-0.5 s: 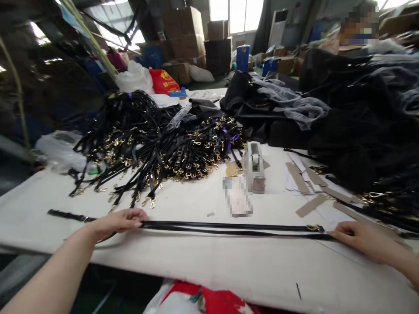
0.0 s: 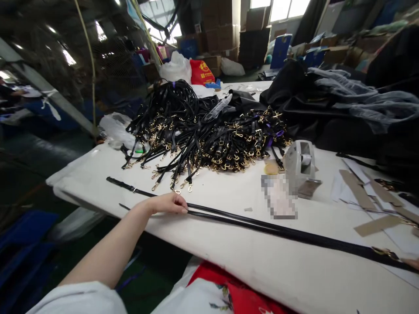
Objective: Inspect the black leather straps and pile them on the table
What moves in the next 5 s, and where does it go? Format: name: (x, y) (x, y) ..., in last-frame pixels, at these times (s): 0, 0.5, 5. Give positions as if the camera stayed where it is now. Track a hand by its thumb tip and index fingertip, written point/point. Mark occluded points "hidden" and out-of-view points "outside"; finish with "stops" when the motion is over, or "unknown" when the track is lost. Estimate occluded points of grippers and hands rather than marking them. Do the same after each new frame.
long black leather strap with gold clasp: (239, 225) (211, 219) (217, 221)
left hand: (187, 213)/(186, 214) (185, 209)/(179, 219) (156, 207)/(149, 210)

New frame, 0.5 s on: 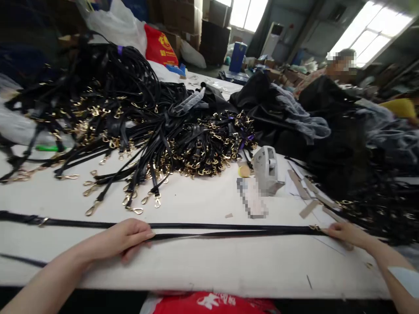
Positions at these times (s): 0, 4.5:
long black leather strap with gold clasp: (190, 235) (200, 237)
left hand: (158, 235)/(147, 249) (105, 246)/(89, 252)
right hand: (321, 226)/(336, 236) (261, 265)/(257, 234)

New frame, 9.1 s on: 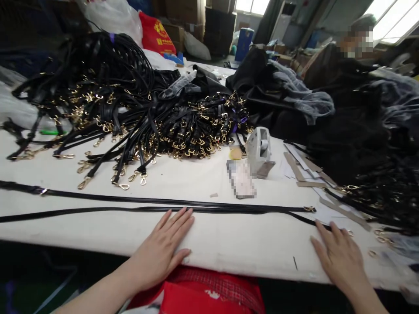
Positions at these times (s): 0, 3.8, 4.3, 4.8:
long black leather strap with gold clasp: (172, 210) hidden hidden (207, 191)
left hand: (187, 248)/(196, 220) (225, 176)/(220, 176) (203, 140)/(193, 138) (211, 153)/(201, 157)

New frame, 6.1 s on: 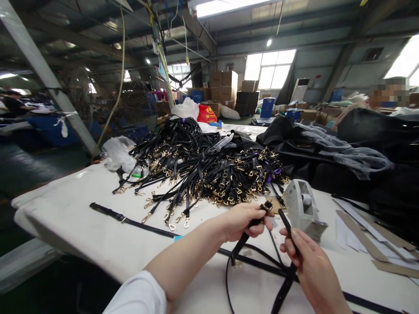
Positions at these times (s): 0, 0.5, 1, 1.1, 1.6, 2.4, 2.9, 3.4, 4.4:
long black leather strap with gold clasp: (284, 288) (282, 292) (283, 290) (283, 290) (279, 292) (273, 297) (270, 304) (269, 301) (286, 268)
short black leather strap with buckle: (244, 238) (248, 231) (243, 237) (243, 238) (232, 255) (223, 282) (268, 292) (261, 289) (264, 232)
left hand: (268, 213)/(273, 217) (255, 202)/(267, 207) (255, 195)/(268, 212) (257, 195)/(268, 214) (286, 232)/(281, 232) (288, 269)/(285, 262) (280, 252)/(299, 275) (281, 248)/(293, 264) (274, 235)/(269, 239)
right hand: (292, 229)/(281, 232) (289, 229)/(279, 233) (287, 228)/(276, 233) (286, 228)/(275, 234) (289, 234)/(279, 240) (275, 245)/(270, 227) (308, 231)/(288, 225) (305, 231)/(285, 226) (304, 238)/(291, 230)

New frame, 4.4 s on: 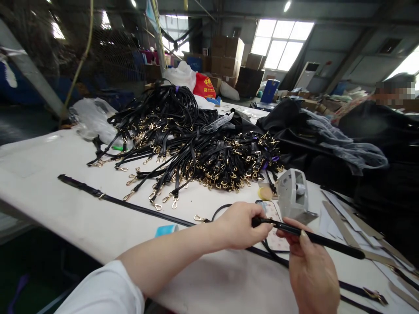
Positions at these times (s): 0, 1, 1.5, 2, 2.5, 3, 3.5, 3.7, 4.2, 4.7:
long black leather strap with gold clasp: (278, 259) (273, 254) (226, 209) (269, 259) (277, 259) (274, 260) (278, 261) (268, 254) (261, 269) (261, 268)
short black leather strap with buckle: (259, 222) (257, 219) (264, 227) (268, 230) (270, 230) (263, 226) (281, 241) (257, 230) (260, 230) (260, 227)
left hand: (270, 226)/(263, 229) (265, 223)/(260, 227) (275, 236)/(264, 234) (285, 247)/(276, 235) (288, 251)/(280, 238) (287, 246)/(281, 233) (279, 227)/(279, 240) (257, 197)/(275, 214) (283, 247)/(282, 229) (286, 248)/(283, 237)

